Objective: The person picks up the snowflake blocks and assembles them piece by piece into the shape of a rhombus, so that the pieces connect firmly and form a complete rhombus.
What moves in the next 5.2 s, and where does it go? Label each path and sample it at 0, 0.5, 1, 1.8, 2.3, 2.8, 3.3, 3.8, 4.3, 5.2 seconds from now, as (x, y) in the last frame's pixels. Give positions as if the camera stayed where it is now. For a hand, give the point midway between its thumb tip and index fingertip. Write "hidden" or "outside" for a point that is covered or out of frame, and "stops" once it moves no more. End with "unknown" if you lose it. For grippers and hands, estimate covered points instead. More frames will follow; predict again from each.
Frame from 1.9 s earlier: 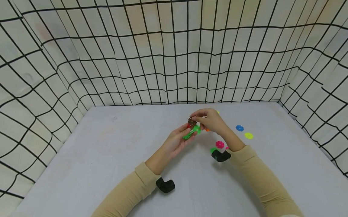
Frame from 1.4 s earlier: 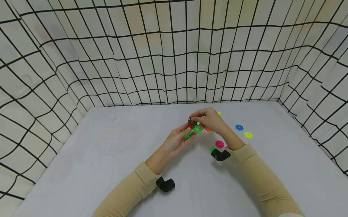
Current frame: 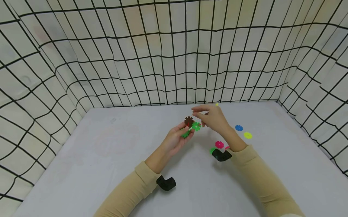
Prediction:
multicolored snowflake block assembly: (196, 127) (194, 125) (190, 126) (188, 126) (187, 127) (189, 130) (190, 134) (189, 135) (190, 137) (189, 138)
brown snowflake block: (189, 121) (185, 121) (182, 122) (178, 123) (178, 123) (180, 125) (182, 127) (183, 127) stops
pink snowflake block: (219, 145) (219, 145) (219, 143) (220, 143) (220, 135) (210, 117) (194, 117) (190, 120) (187, 122) (189, 124)
left hand: (183, 124) (179, 123) (175, 123) (172, 123) (172, 122) (173, 124) (175, 126) (176, 126) (178, 127) (179, 127)
right hand: (186, 113) (202, 123) (209, 146) (212, 145) (213, 133) (203, 116) (189, 116) (184, 119) (184, 121) (185, 122)

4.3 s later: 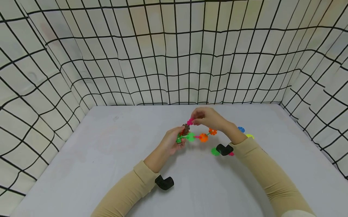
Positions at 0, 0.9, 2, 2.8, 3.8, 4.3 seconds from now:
multicolored snowflake block assembly: (192, 137) (191, 138) (195, 139) (189, 131) stops
brown snowflake block: (185, 128) (187, 128) (190, 130) (182, 123) (178, 123) (179, 123)
pink snowflake block: (190, 122) (191, 124) (195, 125) (184, 117) (180, 116) (181, 117)
left hand: (180, 127) (181, 127) (184, 129) (175, 123) (172, 121) (172, 122)
right hand: (186, 121) (187, 122) (190, 125) (200, 124) (209, 150) (209, 152)

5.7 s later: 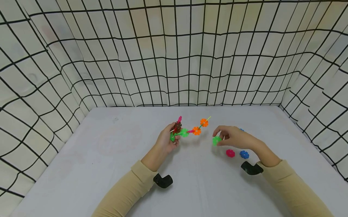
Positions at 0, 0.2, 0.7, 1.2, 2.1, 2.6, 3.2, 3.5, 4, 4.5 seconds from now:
multicolored snowflake block assembly: (185, 132) (186, 132) (187, 134) (188, 135) (190, 136) (190, 136) (193, 138) (192, 139) (191, 136) (187, 130)
brown snowflake block: (178, 125) (179, 126) (180, 126) (182, 128) (184, 129) (185, 128) (187, 132) (188, 132) (186, 127) (180, 124)
pink snowflake block: (180, 119) (180, 120) (182, 120) (184, 121) (187, 122) (187, 123) (190, 126) (190, 126) (189, 121) (181, 118)
green snowflake block: (216, 140) (216, 133) (205, 120) (197, 115) (191, 117) (191, 118) (194, 120) (194, 121) (192, 116) (184, 113)
left hand: (170, 124) (171, 124) (173, 124) (176, 124) (179, 126) (181, 126) (184, 128) (184, 128) (182, 125) (175, 121)
right hand: (208, 141) (207, 134) (197, 121) (188, 115) (184, 115) (183, 115) (186, 118) (186, 119) (185, 114) (200, 106)

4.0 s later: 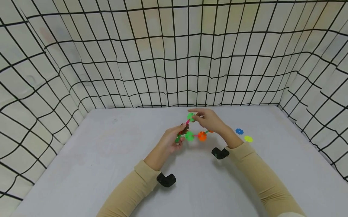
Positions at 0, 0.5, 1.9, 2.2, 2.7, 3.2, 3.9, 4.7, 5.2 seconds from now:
multicolored snowflake block assembly: (190, 136) (186, 131) (186, 127) (187, 129) (189, 129) (185, 125) (185, 124) (190, 130) (190, 132)
brown snowflake block: (185, 128) (179, 125) (179, 122) (180, 122) (181, 124) (177, 121) (178, 121) (184, 129) (182, 132)
pink snowflake block: (188, 122) (180, 119) (180, 115) (182, 117) (182, 117) (176, 115) (178, 115) (186, 122) (181, 125)
green snowflake block: (191, 117) (183, 113) (182, 110) (183, 111) (185, 112) (176, 109) (178, 110) (186, 115) (180, 120)
blue snowflake block: (239, 131) hidden (239, 130) (235, 120) (220, 105) (205, 118) (202, 118) (200, 119) (198, 122)
left hand: (181, 125) (174, 122) (173, 119) (174, 121) (175, 121) (171, 119) (172, 119) (179, 124) (179, 124)
right hand: (184, 114) (198, 107) (232, 128) (228, 118) (214, 104) (198, 115) (196, 115) (194, 117) (192, 119)

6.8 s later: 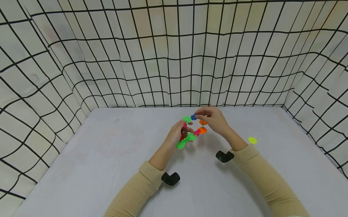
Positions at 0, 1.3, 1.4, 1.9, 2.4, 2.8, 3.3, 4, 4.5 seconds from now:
green snowflake block: (187, 120) (190, 121) (190, 122) (190, 122) (186, 120) (183, 120) (182, 120) (179, 123) (181, 124)
blue snowflake block: (194, 117) (195, 119) (195, 120) (195, 119) (190, 117) (187, 116) (186, 115) (182, 117) (184, 120)
right hand: (188, 116) (191, 119) (191, 119) (190, 118) (209, 117) (229, 127) (244, 137) (246, 140) (244, 137)

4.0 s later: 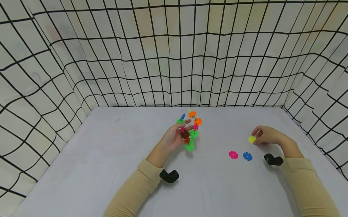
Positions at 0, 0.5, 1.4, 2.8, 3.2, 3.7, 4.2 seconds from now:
multicolored snowflake block assembly: (191, 131) (192, 135) (193, 135) (194, 138) stops
brown snowflake block: (185, 135) (185, 138) (187, 139) (188, 140) stops
pink snowflake block: (182, 129) (182, 131) (185, 133) (186, 135) stops
green snowflake block: (180, 122) (181, 124) (183, 127) (188, 129) stops
blue snowflake block: (183, 117) (185, 119) (186, 121) (189, 123) stops
yellow snowflake block: (252, 139) (252, 137) (211, 115) (192, 118) stops
right hand: (246, 140) (244, 137) (204, 113) (184, 115) stops

